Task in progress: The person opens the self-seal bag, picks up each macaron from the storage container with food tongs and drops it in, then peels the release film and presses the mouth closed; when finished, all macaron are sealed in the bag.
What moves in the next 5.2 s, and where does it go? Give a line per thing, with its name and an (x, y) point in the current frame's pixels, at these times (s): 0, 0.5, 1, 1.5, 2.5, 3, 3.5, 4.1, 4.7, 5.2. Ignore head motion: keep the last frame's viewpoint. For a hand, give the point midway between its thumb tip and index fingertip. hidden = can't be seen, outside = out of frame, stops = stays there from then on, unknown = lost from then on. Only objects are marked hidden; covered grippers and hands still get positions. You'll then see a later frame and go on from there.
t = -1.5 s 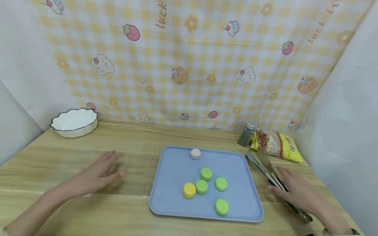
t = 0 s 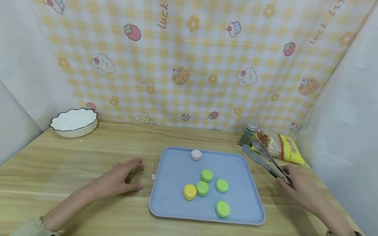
metal food tongs: (274, 168) (251, 160) (228, 149) (224, 153) (225, 159) (222, 161) (214, 158) (177, 162) (171, 165) (161, 165)
pale pink macaron: (196, 155) (196, 155) (196, 155) (196, 155) (196, 155) (195, 155) (185, 151) (150, 160) (144, 164) (136, 160)
left hand: (141, 178) (136, 183) (139, 179) (135, 172) (133, 169) (133, 169) (134, 168) (132, 164) (128, 158) (127, 160)
right hand: (276, 176) (255, 164) (231, 154) (229, 158) (231, 162) (227, 165) (220, 161) (184, 165) (177, 169) (166, 167)

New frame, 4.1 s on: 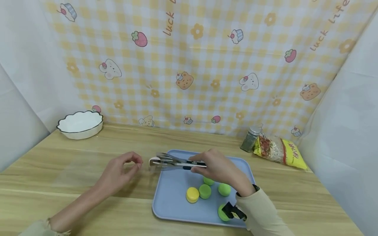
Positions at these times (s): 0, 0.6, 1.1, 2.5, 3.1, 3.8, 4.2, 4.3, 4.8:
metal food tongs: (181, 163) (175, 166) (165, 165) (157, 169) (154, 165) (143, 172) (145, 173) (145, 172) (148, 170)
pale pink macaron: (154, 161) (148, 165) (141, 162) hidden hidden hidden hidden hidden hidden
left hand: (137, 166) (133, 159) (132, 161) (135, 161) (132, 161) (132, 160) (133, 166) (134, 173) (133, 165)
right hand: (187, 167) (181, 171) (170, 169) (161, 172) (157, 169) (148, 175) (151, 175) stops

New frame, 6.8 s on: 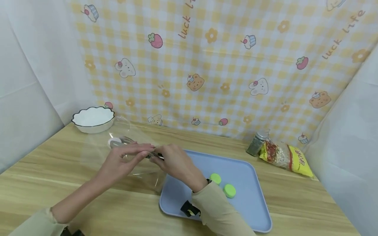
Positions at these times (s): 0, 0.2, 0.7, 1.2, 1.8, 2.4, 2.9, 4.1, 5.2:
metal food tongs: (142, 150) (140, 150) (144, 154) (176, 168) (259, 174) (281, 214) (272, 211) (205, 165) (150, 152)
clear self-seal plastic bag: (120, 153) (120, 153) (123, 158) (123, 162) (121, 162) stops
green macaron: hidden (232, 211) (232, 211) (232, 211) (232, 211) (232, 211) (232, 209) (177, 163) (126, 155)
right hand: (147, 159) (145, 159) (142, 158) (181, 171) (266, 182) (295, 217) (283, 214) (213, 168) (154, 156)

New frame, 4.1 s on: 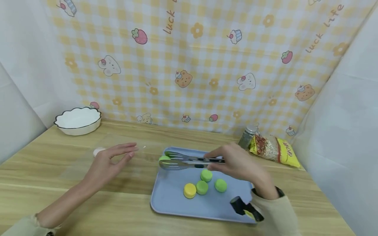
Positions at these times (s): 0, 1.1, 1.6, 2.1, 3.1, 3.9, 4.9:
metal food tongs: (195, 162) (138, 152) (181, 166) (243, 174) (258, 190) (256, 189) (193, 159)
green macaron: (165, 161) (111, 155) (120, 153) stops
green macaron: (220, 185) (220, 185) (220, 185) (220, 185) (220, 185) (220, 186) (161, 158)
left hand: (132, 153) (128, 149) stops
right hand: (203, 164) (143, 155) (187, 169) (254, 179) (275, 200) (269, 193) (206, 161)

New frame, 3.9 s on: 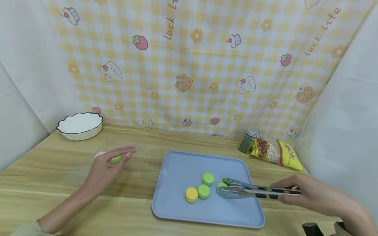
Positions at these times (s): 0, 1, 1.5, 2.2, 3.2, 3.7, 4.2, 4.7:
metal food tongs: (259, 191) (194, 162) (160, 156) (141, 152) (250, 169) (243, 174) (242, 169) (215, 164)
green macaron: (222, 189) (163, 161) (137, 154) (122, 146) stops
green macaron: (208, 179) (208, 179) (208, 179) (208, 179) (208, 179) (209, 178) (209, 168) (178, 161)
right hand: (272, 196) (207, 164) (168, 159) (147, 157) (262, 171) (252, 175) (252, 170) (230, 164)

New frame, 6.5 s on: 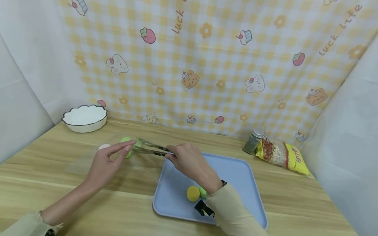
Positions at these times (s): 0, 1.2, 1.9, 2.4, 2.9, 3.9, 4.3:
metal food tongs: (157, 149) (228, 174) (247, 187) (245, 185) (246, 185) (247, 170) (235, 166)
green macaron: (203, 192) (203, 192) (203, 192) (203, 192) (203, 192) (207, 169) (194, 165)
right hand: (164, 158) (240, 175) (260, 187) (259, 185) (260, 184) (263, 171) (248, 168)

